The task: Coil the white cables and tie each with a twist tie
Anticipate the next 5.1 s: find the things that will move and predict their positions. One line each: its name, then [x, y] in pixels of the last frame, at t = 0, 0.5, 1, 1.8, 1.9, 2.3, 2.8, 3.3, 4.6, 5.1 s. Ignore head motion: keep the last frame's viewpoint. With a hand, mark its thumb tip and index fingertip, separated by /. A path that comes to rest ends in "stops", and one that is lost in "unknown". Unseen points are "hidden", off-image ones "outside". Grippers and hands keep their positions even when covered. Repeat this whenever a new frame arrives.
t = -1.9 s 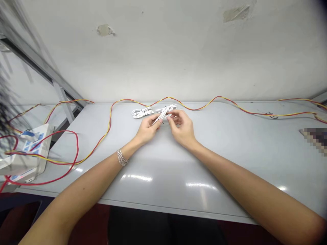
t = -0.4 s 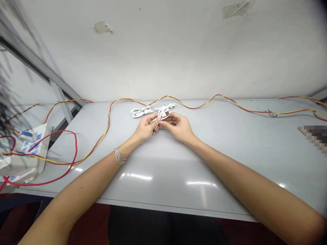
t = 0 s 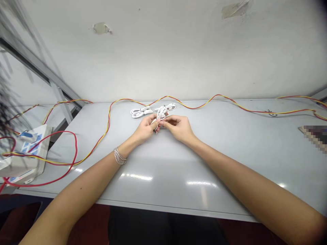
left hand: [165, 119]/[163, 120] [165, 120]/[164, 120] [165, 120]/[164, 119] [162, 119]/[161, 121] [162, 120]/[160, 122] [162, 120]/[160, 124] [164, 119]/[162, 120] [165, 123]/[162, 119] [157, 117]/[163, 119] [164, 123]/[158, 111]
right hand: [160, 122]/[161, 123] [165, 122]/[165, 122] [164, 121]/[164, 122] [164, 124]/[159, 123] [162, 123]/[159, 123] [164, 123]/[160, 124] [165, 122]/[162, 123] [165, 122]/[164, 126] stops

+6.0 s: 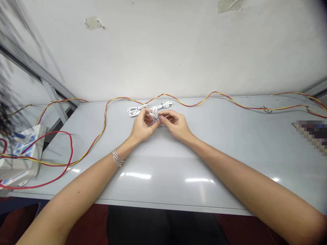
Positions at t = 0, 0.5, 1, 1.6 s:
left hand: [163, 121]/[155, 115] [157, 119]/[155, 116] [152, 119]/[153, 116] [157, 121]/[152, 112]
right hand: [160, 117]/[158, 115] [165, 115]/[167, 112] [165, 119]/[164, 118] [156, 122]/[155, 122]

